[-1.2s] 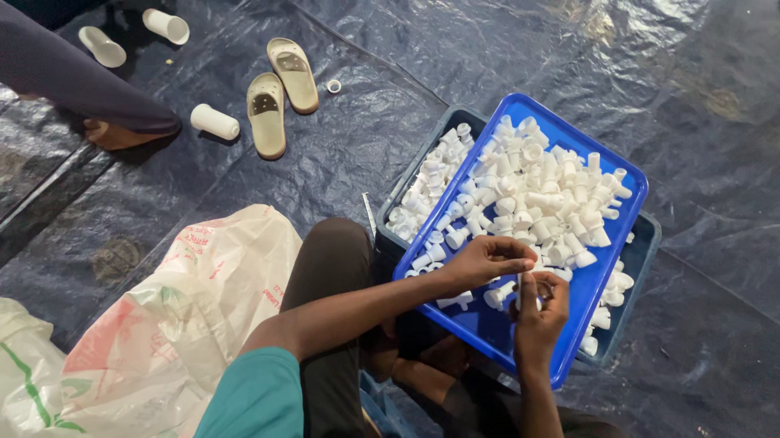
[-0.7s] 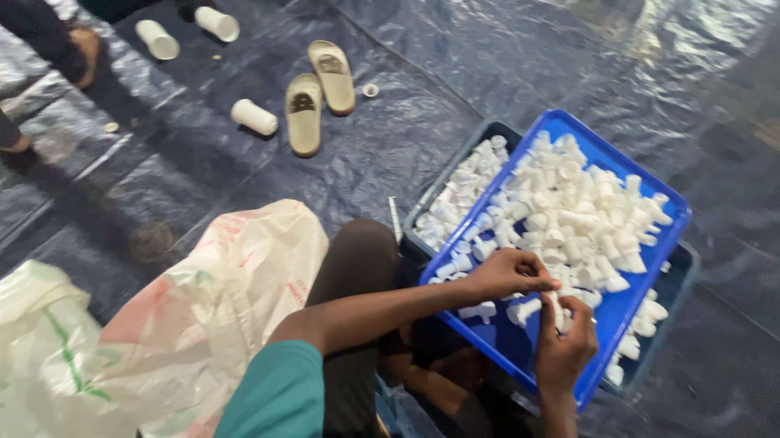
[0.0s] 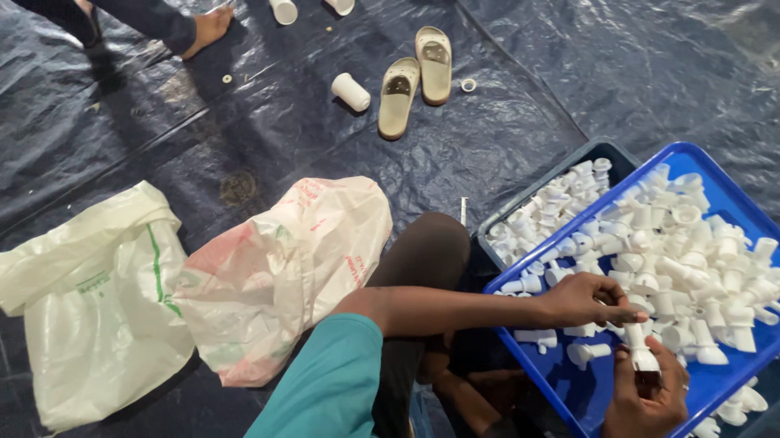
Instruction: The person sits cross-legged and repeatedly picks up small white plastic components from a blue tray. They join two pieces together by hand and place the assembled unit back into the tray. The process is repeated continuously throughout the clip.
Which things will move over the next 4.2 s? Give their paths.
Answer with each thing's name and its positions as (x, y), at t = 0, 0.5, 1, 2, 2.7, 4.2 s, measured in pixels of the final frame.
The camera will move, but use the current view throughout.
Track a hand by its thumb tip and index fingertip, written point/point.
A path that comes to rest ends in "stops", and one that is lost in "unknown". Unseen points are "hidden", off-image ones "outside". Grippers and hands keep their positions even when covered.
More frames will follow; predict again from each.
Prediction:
white plastic tap body: (640, 348) (635, 339) (632, 328) (623, 330) (617, 332) (623, 328)
left hand: (641, 320)/(622, 318) (637, 328)/(642, 313) (628, 308)/(628, 298) (628, 310)/(621, 305) (627, 311)/(622, 306) (626, 307)/(612, 306)
right hand: (621, 354)/(643, 345) (627, 353)/(635, 345) (641, 356)/(640, 337) (632, 347)/(646, 339) (624, 343)/(608, 355) (621, 352)/(641, 340)

